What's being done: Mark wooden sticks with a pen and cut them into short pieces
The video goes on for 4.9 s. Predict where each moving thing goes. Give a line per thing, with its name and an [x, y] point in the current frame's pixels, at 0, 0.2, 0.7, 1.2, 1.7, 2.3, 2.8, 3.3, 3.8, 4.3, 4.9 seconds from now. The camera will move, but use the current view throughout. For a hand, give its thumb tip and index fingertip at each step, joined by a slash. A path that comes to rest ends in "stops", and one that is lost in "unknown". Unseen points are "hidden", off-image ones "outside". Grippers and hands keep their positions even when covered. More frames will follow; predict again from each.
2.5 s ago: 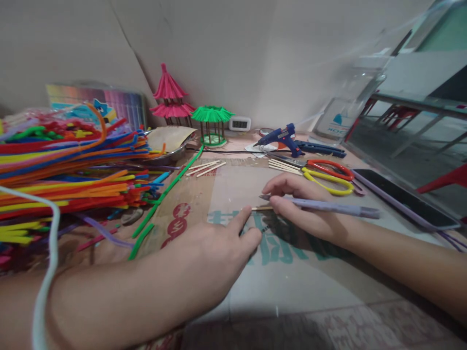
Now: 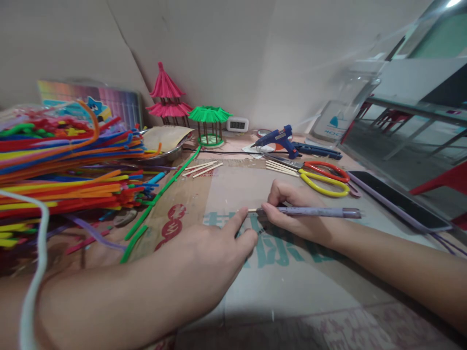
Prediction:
purple pen: [311, 211] [309, 211] [309, 208] [294, 217] [297, 187] [295, 191] [282, 226] [285, 220] [286, 225] [288, 228] [289, 229]
thin wooden stick: [256, 210] [256, 210] [256, 210] [256, 210] [270, 169] [271, 168] [273, 172] stops
thin wooden stick: hidden hidden hidden hidden hidden [202, 169] [248, 209] [250, 205] [248, 209] stops
left hand: [224, 249]/[245, 242] [224, 248]/[245, 242] [225, 248]/[245, 241] [225, 247]/[238, 245] [205, 177]/[201, 180] [199, 172]/[190, 179] [242, 216]/[241, 212] [229, 262]/[254, 249] [221, 249]/[253, 228] [224, 255]/[251, 231] [222, 255]/[249, 235]
right hand: [262, 208]/[276, 212] [262, 207]/[276, 211] [261, 208]/[275, 211] [258, 209]/[258, 210] [278, 173]/[275, 174] [273, 177]/[270, 178] [256, 211]/[252, 212] [259, 207]/[254, 205] [259, 209]/[253, 214] stops

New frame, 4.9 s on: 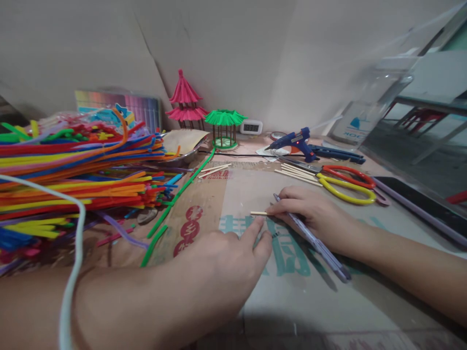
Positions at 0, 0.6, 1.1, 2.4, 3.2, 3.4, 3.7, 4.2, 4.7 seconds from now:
purple pen: [309, 235] [309, 236] [310, 235] [315, 233] [311, 231] [343, 224] [336, 214] [332, 217] [331, 222]
left hand: [240, 258]/[266, 239] [238, 254]/[269, 235] [231, 251]/[265, 236] [242, 256]/[266, 239] [237, 245]/[269, 229] [238, 252]/[264, 239] [235, 252]/[271, 230] [230, 245]/[275, 229] [236, 246]/[276, 228]
right hand: [277, 216]/[268, 219] [277, 215]/[268, 218] [277, 215]/[269, 218] [277, 215]/[274, 220] [276, 216]/[271, 212] [283, 208]/[270, 210] [281, 209]/[294, 215] [280, 211]/[293, 218] [278, 215]/[292, 221]

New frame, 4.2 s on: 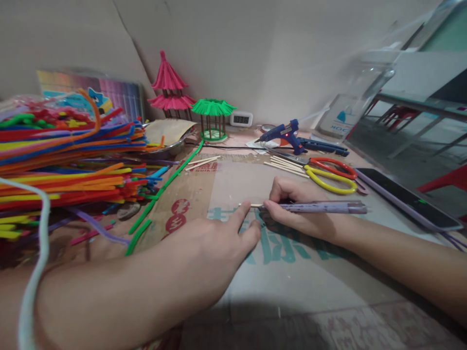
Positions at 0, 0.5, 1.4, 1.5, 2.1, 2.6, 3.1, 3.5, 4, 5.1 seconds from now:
purple pen: [315, 207] [314, 211] [314, 210] [314, 210] [313, 210] [312, 208] [314, 210] [312, 209] [312, 210] [296, 206]
thin wooden stick: [255, 205] [255, 205] [254, 205] [254, 205] [254, 205] [254, 205] [255, 205] [254, 204] [255, 205] [263, 196]
left hand: [216, 238]/[262, 221] [223, 239]/[263, 219] [218, 242]/[256, 225] [218, 242]/[256, 226] [217, 243]/[255, 223] [218, 242]/[257, 221] [219, 243]/[254, 224] stops
right hand: [267, 203]/[279, 210] [265, 206]/[279, 212] [265, 203]/[278, 210] [266, 203]/[278, 209] [265, 205]/[278, 211] [265, 202]/[277, 207] [266, 204]/[279, 210] [265, 202]/[277, 208] [265, 204]/[277, 210] [268, 194]/[265, 196]

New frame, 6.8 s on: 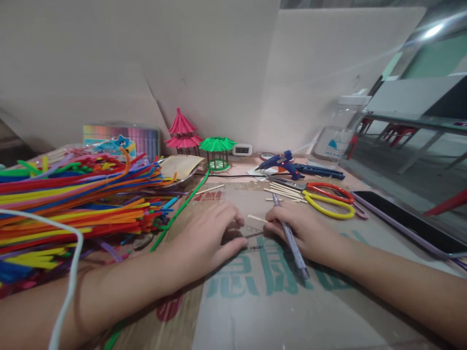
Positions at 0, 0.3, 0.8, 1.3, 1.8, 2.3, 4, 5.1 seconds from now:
purple pen: [290, 236] [290, 231] [284, 236] [285, 236] [297, 249] [299, 281] [259, 204] [259, 204]
scissors with yellow and red handles: [311, 194] [311, 194] [311, 194] [311, 194] [311, 194] [311, 194] [298, 200] [281, 229]
thin wooden stick: [262, 220] [262, 217] [256, 228] [259, 232] [263, 228] [258, 256] [235, 222] hidden
left hand: [246, 242]/[242, 228] [245, 262]/[250, 258] [232, 282]/[256, 258] [250, 239]/[244, 231] [257, 239]/[258, 233] [263, 244]/[259, 255] [237, 216]/[239, 225] [239, 224]/[245, 228]
right hand: [266, 226]/[271, 229] [268, 225]/[274, 226] [266, 232]/[266, 230] [267, 226]/[268, 230] [265, 233]/[265, 240] [260, 266]/[264, 277] [287, 210]/[283, 190] [268, 246]/[272, 223]

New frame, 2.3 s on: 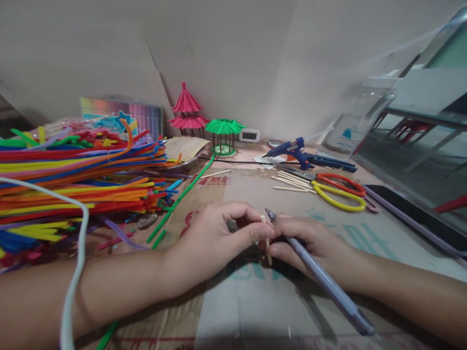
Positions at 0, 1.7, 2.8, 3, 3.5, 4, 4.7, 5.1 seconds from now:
purple pen: [314, 267] [271, 188] stops
scissors with yellow and red handles: [320, 186] [310, 188] [289, 216] [289, 216] [293, 214] [295, 206] [291, 210] [289, 214]
thin wooden stick: [266, 241] [243, 206] hidden hidden [243, 212] [236, 222] [240, 202] hidden
left hand: [273, 229]/[268, 240] [246, 199]/[247, 209] [248, 208]/[254, 212] [246, 210]/[253, 214] [245, 203]/[249, 216] [249, 193]/[247, 204] [254, 196]/[243, 203] [251, 197]/[243, 212]
right hand: [267, 251]/[270, 261] [298, 197]/[295, 176] [276, 232]/[280, 210] [276, 236]/[281, 214] [277, 228]/[283, 210] [278, 217]/[281, 195] [277, 223]/[276, 202] [274, 230]/[275, 209]

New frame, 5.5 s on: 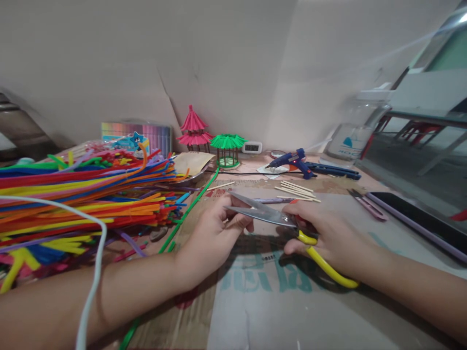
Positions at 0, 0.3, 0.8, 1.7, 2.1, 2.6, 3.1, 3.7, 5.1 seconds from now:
scissors with yellow and red handles: [296, 226] [297, 226] [302, 215] [298, 218] [294, 223] [296, 223] [324, 181] [324, 184] [327, 193]
thin wooden stick: hidden hidden [246, 221] [245, 219] [246, 210] [252, 220] [258, 232] [281, 226] [273, 222]
left hand: [249, 216]/[248, 222] [248, 213]/[247, 223] [249, 204]/[251, 216] [252, 206]/[250, 212] [247, 209]/[250, 213] [251, 208]/[252, 208] [255, 211]/[254, 221] [261, 220]/[258, 224] [245, 255]/[267, 241]
right hand: [279, 243]/[282, 224] [279, 246]/[283, 224] [285, 223]/[287, 205] [282, 230]/[283, 208] [280, 242]/[281, 217] [279, 243]/[281, 221] [318, 187]/[316, 172] [313, 188]/[305, 183] [281, 221]/[273, 222]

